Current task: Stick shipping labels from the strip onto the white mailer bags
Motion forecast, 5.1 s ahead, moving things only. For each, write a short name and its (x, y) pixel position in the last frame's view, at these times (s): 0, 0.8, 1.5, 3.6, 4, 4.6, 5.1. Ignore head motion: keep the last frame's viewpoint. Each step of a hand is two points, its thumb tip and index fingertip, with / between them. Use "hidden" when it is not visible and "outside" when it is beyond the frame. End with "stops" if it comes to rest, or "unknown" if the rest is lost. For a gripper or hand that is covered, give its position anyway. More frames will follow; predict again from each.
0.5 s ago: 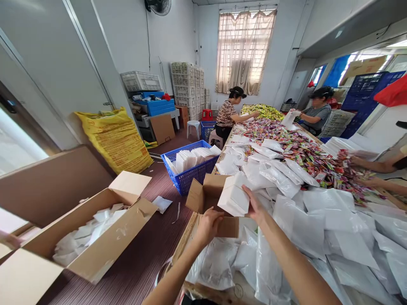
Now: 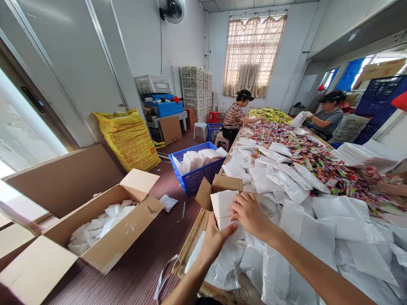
folded strip of shipping labels: (224, 208) (216, 229) (233, 238) (254, 214) (254, 222) (242, 211) (243, 212)
left hand: (236, 225)/(226, 212) (223, 244)/(216, 226) (224, 241)/(223, 227) (231, 199)/(229, 195) (249, 222)/(252, 221) (235, 206)/(228, 212) (233, 207)/(234, 209)
right hand: (231, 214)/(234, 213) (223, 223)/(226, 227) (252, 217)/(249, 224) (256, 214)/(254, 214) (256, 218)/(253, 224) (254, 220)/(248, 221) (254, 221)/(250, 221)

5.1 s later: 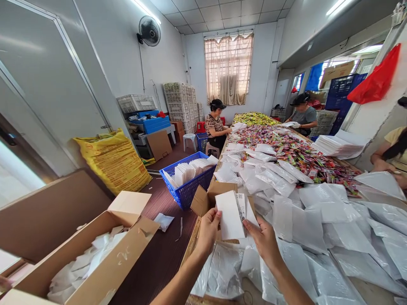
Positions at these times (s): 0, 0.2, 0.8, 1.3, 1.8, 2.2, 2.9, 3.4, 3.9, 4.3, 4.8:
folded strip of shipping labels: (234, 214) (233, 214) (231, 229) (227, 221) (221, 212) (208, 223) (217, 240) (182, 236) (160, 239) (163, 239) (184, 242)
left hand: (224, 211)/(226, 213) (232, 217)/(235, 217) (224, 216)/(244, 219) (217, 206)/(236, 209) unknown
right hand: (243, 221)/(242, 221) (239, 222)/(240, 230) (240, 224)/(244, 202) (249, 232)/(243, 231) (231, 218)/(224, 218) (225, 279)/(220, 257) (229, 263)/(227, 248) (243, 276)/(241, 281) (224, 250)/(227, 255) (217, 247)/(221, 253) (203, 285)/(209, 250)

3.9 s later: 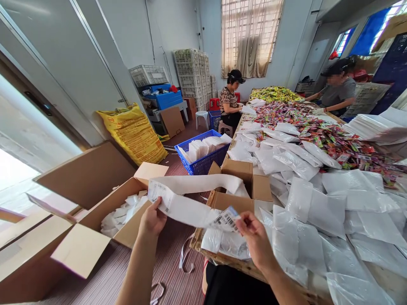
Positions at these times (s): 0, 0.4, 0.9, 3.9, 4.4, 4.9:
folded strip of shipping labels: (178, 203) (180, 203) (200, 208) hidden (240, 229) (236, 222)
white mailer bag: (224, 240) (224, 240) (233, 230) hidden hidden hidden
white mailer bag: hidden hidden hidden (289, 261) (288, 242) (288, 242)
left hand: (162, 198)/(166, 190) (175, 197)/(178, 194) (205, 218)/(203, 222) unknown
right hand: (240, 219)/(241, 224) (230, 215)/(233, 221) (216, 243)/(221, 217) (296, 255)/(288, 248) unknown

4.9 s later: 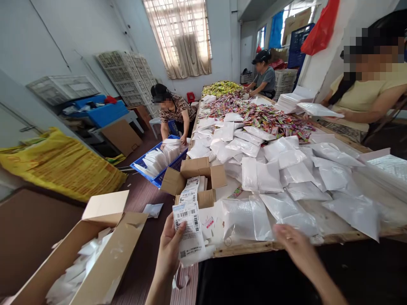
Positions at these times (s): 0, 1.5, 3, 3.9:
folded strip of shipping labels: (189, 225) (185, 243) (195, 213) (186, 216)
white mailer bag: (243, 220) (236, 228) (215, 223) (215, 223)
left hand: (186, 222)/(181, 207) (184, 238)/(185, 233) (197, 240)/(197, 237) (191, 226)/(194, 219)
right hand: (275, 228)/(274, 229) (235, 206)/(236, 206) (252, 247)/(248, 253) (267, 200)/(264, 203)

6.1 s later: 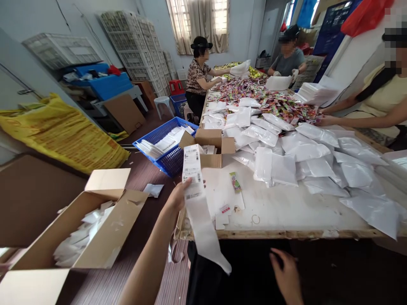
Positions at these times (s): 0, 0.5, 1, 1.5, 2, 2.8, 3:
folded strip of shipping labels: (194, 182) (189, 178) (192, 179) (179, 192) (186, 194) (194, 196) (195, 196)
small green and pink candy packet: (235, 181) (235, 181) (235, 181) (217, 160) hidden hidden hidden
white mailer bag: (275, 168) (275, 168) (275, 168) (275, 168) (267, 166) (253, 200) (253, 205)
left hand: (193, 177)/(200, 178) (188, 178)/(188, 182) (190, 181)/(191, 184) (178, 194)/(183, 196) (185, 197)/(190, 198) unknown

